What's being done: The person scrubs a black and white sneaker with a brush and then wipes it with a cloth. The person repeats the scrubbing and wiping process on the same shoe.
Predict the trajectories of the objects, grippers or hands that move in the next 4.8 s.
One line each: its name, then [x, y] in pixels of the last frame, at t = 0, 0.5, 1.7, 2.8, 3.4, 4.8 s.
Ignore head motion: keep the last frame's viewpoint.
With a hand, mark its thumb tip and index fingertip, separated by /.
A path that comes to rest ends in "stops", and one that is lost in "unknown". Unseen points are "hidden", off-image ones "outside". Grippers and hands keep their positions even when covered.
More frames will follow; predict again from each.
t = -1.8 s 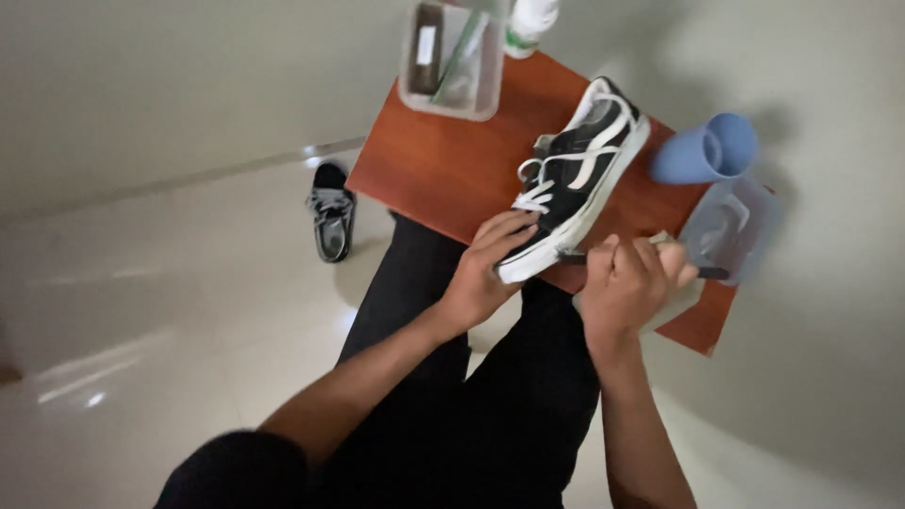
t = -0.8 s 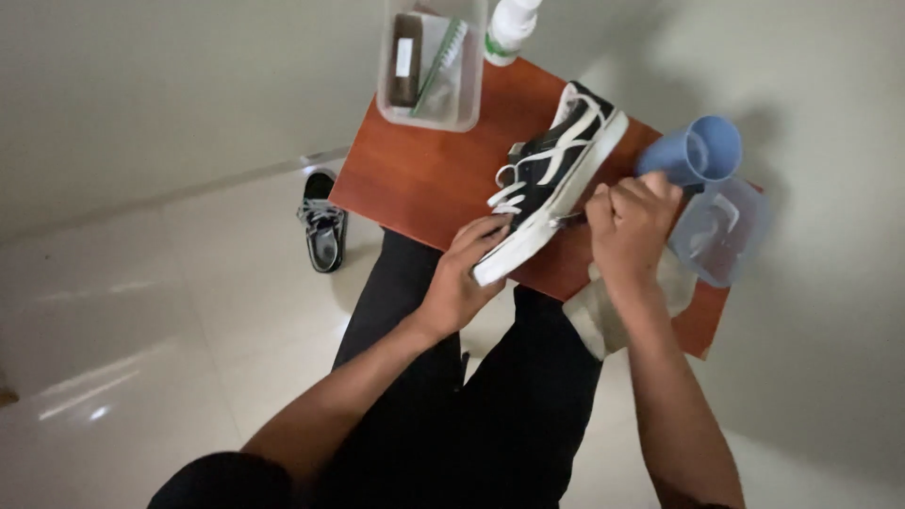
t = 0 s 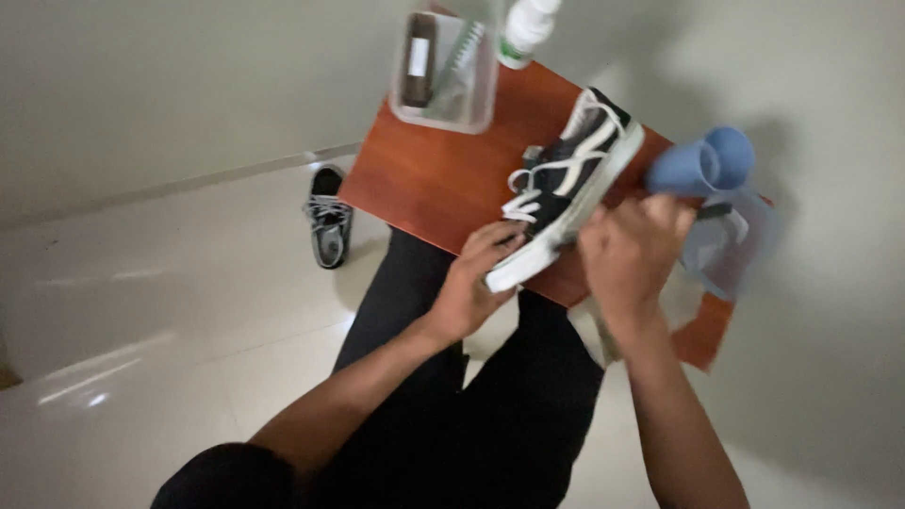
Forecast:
black toothbrush: [639, 223] [640, 238] [634, 246] [633, 223] [615, 231] [634, 262]
left hand: [525, 277]/[527, 232] [529, 280]/[530, 235] [529, 279]/[534, 239] [523, 273]/[524, 227] [532, 277]/[524, 232] [543, 291]/[541, 242]
right hand: [605, 212]/[611, 235] [602, 218]/[609, 247] [594, 227]/[596, 260] [617, 199]/[612, 241] [573, 218]/[587, 254] [643, 268]/[623, 260]

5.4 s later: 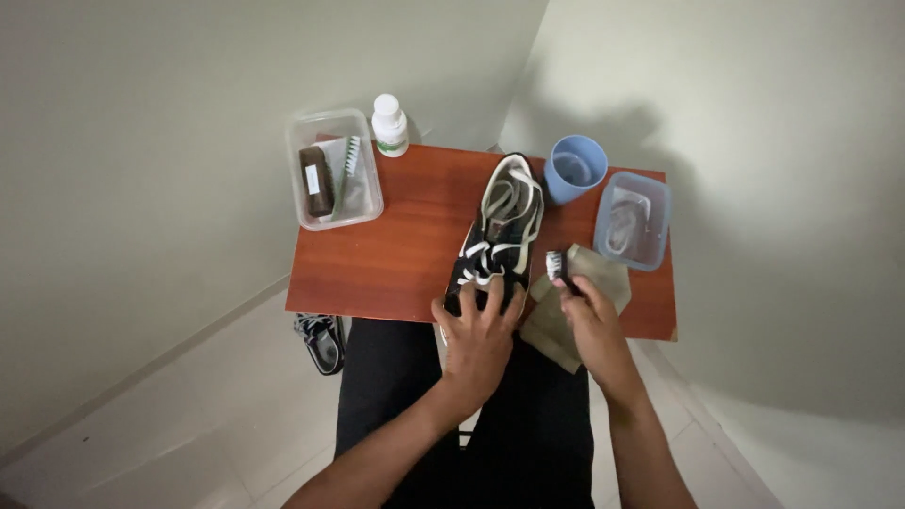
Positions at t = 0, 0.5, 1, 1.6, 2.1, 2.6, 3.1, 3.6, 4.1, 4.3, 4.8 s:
black and white sneaker: [496, 240] [495, 249] [495, 249] [495, 249] [495, 249] [499, 251] [485, 258] [486, 241] [476, 249] [472, 252] [460, 256]
black toothbrush: [568, 283] [454, 213] [366, 202] [369, 212] stops
beige cloth: [580, 301] [580, 301] [580, 301] [580, 301] [597, 296] [593, 313] [533, 291] [486, 354] [560, 366] [546, 357] [444, 399]
left hand: [495, 323]/[519, 290] [461, 307]/[424, 258] [365, 251]/[347, 223] [536, 335]/[535, 304] [594, 343]/[601, 305] [479, 344]/[501, 312] [493, 343]/[490, 313] [499, 329]/[493, 279] [466, 324]/[474, 313] [435, 330]/[466, 305] [399, 396]/[430, 361]
right hand: [563, 298]/[553, 288] [454, 254]/[447, 227] [353, 200]/[369, 195] [585, 303]/[591, 276] [598, 287]/[612, 275] [621, 306]/[636, 292] [536, 302]/[542, 260] [478, 384]/[491, 334] [609, 359]/[598, 330] [589, 352]/[577, 326] [438, 419]/[417, 374]

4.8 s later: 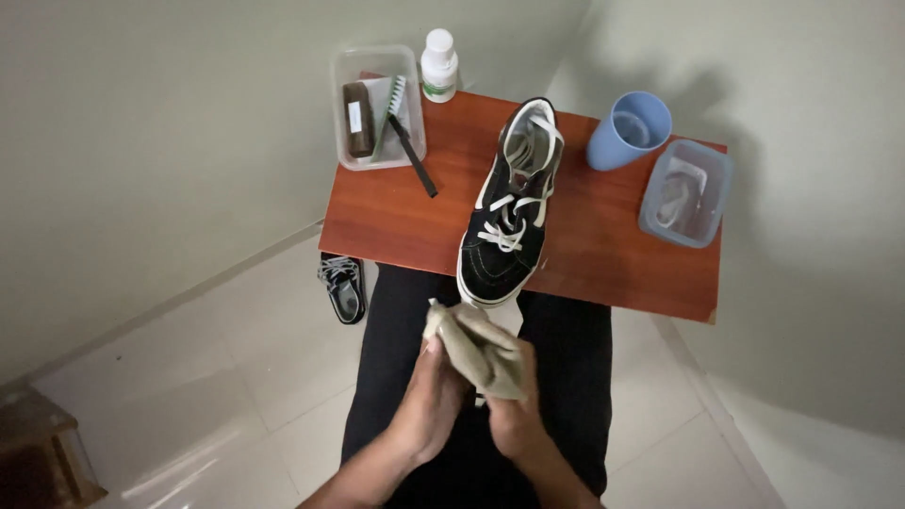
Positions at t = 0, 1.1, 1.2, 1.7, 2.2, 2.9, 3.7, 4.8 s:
black and white sneaker: [512, 204] [508, 185] [510, 184] [507, 173] [512, 180] stops
beige cloth: [478, 348] [459, 269] [459, 264] [465, 260] [521, 222] [611, 225] [594, 182] [622, 242]
left hand: [433, 339]/[464, 311] [443, 260]/[440, 267] [437, 252]/[438, 255] [440, 242]/[440, 254] [500, 211]/[493, 182] [626, 272]/[637, 182] [607, 150]/[601, 147] [620, 217]/[624, 195]
right hand: [474, 364]/[451, 321] [501, 236]/[499, 201] [504, 234]/[498, 202] [502, 221]/[496, 194] [553, 252]/[571, 203] [649, 200]/[628, 170] [698, 219]/[638, 182] [643, 245]/[618, 204]

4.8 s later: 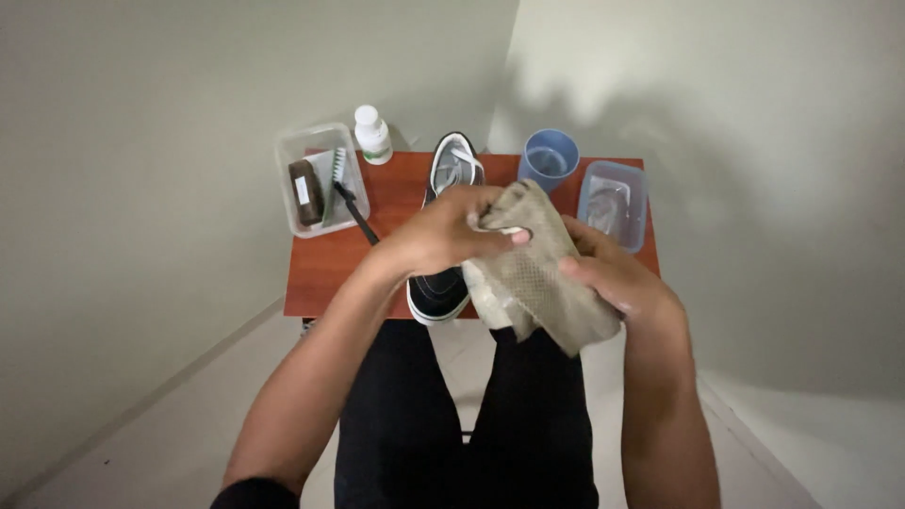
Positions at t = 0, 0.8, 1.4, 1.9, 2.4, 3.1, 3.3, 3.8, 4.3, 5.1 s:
black toothbrush: [356, 213] [356, 213] [356, 213] [356, 213] [356, 213] [356, 213] [356, 213] [356, 213] [356, 209] [639, 238]
beige cloth: [537, 266] [601, 269] [589, 238] [579, 285] [597, 280] [602, 275] [590, 280] stops
left hand: [524, 246]/[528, 225] [528, 240]/[513, 157] [570, 255]/[574, 224] [566, 290]/[544, 274] [588, 297]/[590, 276] [593, 313]/[599, 275] [564, 287]/[569, 248] [424, 243]/[412, 213] [342, 253]/[334, 230] [576, 249]/[580, 225]
right hand: [552, 266]/[535, 232] [592, 256]/[617, 221] [618, 254]/[587, 238] [583, 292]/[606, 237] [608, 275]/[639, 275] [617, 265]/[633, 262] [581, 250]/[591, 243] [415, 213]/[407, 199] [349, 234]/[359, 214] [648, 264]/[650, 248]

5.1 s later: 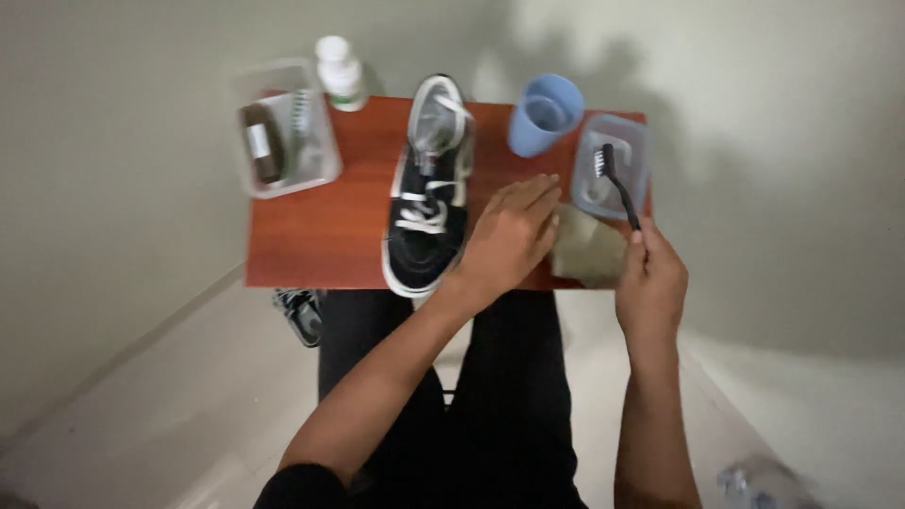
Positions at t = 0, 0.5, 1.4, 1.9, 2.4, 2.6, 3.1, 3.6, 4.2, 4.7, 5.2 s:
black and white sneaker: [428, 188] [428, 188] [415, 193] [365, 197] [346, 207] [353, 202] [362, 185] [378, 182] [376, 179] [363, 178] [362, 177]
black toothbrush: [625, 201] [615, 213] [568, 216] [499, 217] [470, 213] [457, 218] [424, 203] [439, 190] [422, 200] [428, 201] [425, 180]
left hand: [558, 216]/[563, 189] [571, 223]/[580, 205] [427, 286]/[424, 271] [341, 289]/[314, 269] [304, 300]/[269, 282] [320, 285]/[276, 256] [343, 263]/[307, 224] [358, 257]/[327, 220] [346, 256]/[323, 237] [348, 254]/[323, 229] [339, 256]/[323, 229]
right hand: [637, 232]/[637, 212] [630, 229]/[619, 216] [572, 256]/[560, 246] [489, 251]/[476, 245] [476, 209]/[467, 250] [460, 215]/[453, 246] [403, 205]/[430, 209] [409, 182]/[445, 206] [381, 205]/[409, 220] [391, 191]/[418, 214] [388, 181]/[410, 198]

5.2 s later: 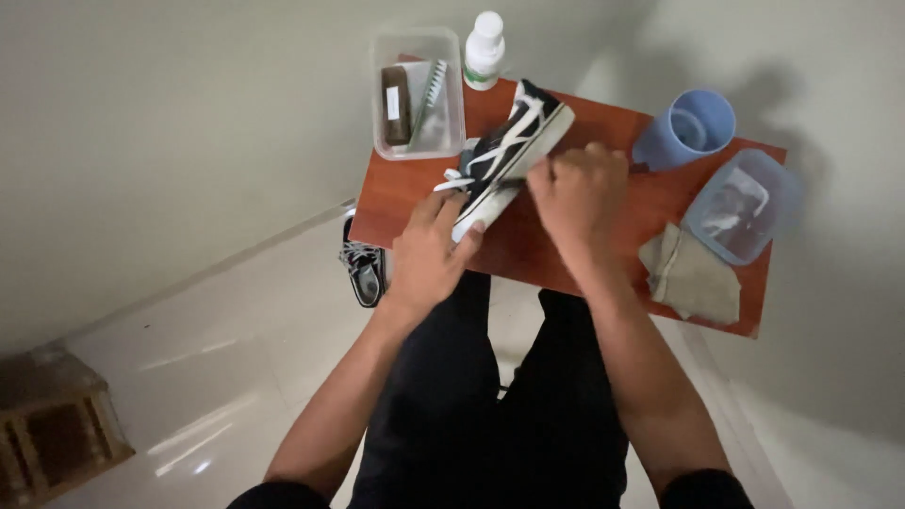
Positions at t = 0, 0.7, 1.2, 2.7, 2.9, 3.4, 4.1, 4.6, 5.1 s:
black toothbrush: [568, 174] [570, 162] [575, 162] [564, 161] [568, 162] [571, 178] [564, 191] [553, 204] [553, 193]
left hand: [482, 225]/[468, 196] [481, 227]/[464, 198] [480, 223]/[467, 199] [482, 229]/[466, 204] [483, 229]/[466, 205] [479, 229]/[465, 207] [478, 226]/[463, 206] [482, 226]/[469, 200] [481, 235]/[465, 218]
right hand: [542, 166]/[556, 187] [542, 154]/[552, 178] [556, 150]/[560, 179] [530, 154]/[541, 175] [539, 153]/[549, 171] [544, 171]/[552, 194] [531, 174]/[549, 199] [526, 184]/[539, 209] [523, 177]/[535, 214]

